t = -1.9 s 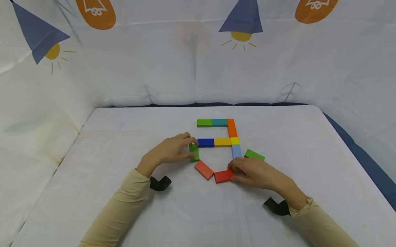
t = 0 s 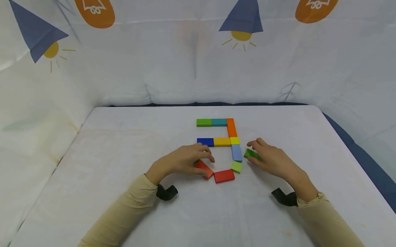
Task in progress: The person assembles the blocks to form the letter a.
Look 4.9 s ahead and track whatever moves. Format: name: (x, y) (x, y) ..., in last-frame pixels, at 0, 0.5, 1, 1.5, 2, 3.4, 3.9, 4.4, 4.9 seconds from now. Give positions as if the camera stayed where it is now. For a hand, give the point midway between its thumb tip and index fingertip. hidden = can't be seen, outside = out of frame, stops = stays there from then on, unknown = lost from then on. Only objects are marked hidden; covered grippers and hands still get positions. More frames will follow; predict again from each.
green rectangular block: (252, 155) (254, 166) (252, 170) (250, 169) (251, 169) (251, 168) (251, 168) (249, 168) (248, 172)
left hand: (211, 173) (223, 183) (224, 183) (225, 183) (211, 175) (208, 174) (208, 171) (193, 148) (193, 152)
right hand: (250, 156) (253, 168) (251, 172) (249, 172) (248, 172) (248, 172) (248, 172) (245, 171) (239, 177)

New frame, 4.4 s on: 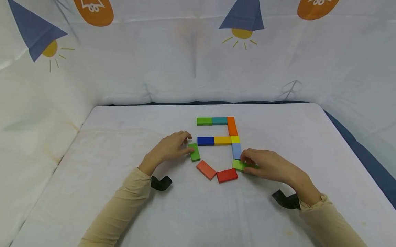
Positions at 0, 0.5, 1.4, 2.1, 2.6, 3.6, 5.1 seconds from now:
left hand: (193, 147) (194, 151) (195, 152) (195, 152) (198, 152) (198, 155) (206, 162)
right hand: (245, 170) (239, 176) (236, 179) (235, 178) (241, 172) (237, 176) (244, 169)

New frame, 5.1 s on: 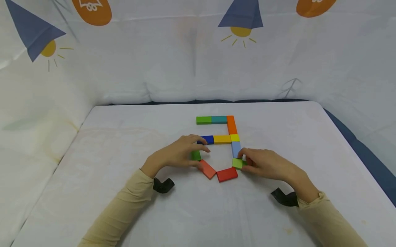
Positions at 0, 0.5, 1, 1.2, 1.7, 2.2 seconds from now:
left hand: (206, 161) (204, 149) (202, 141) (201, 134) (202, 130) unknown

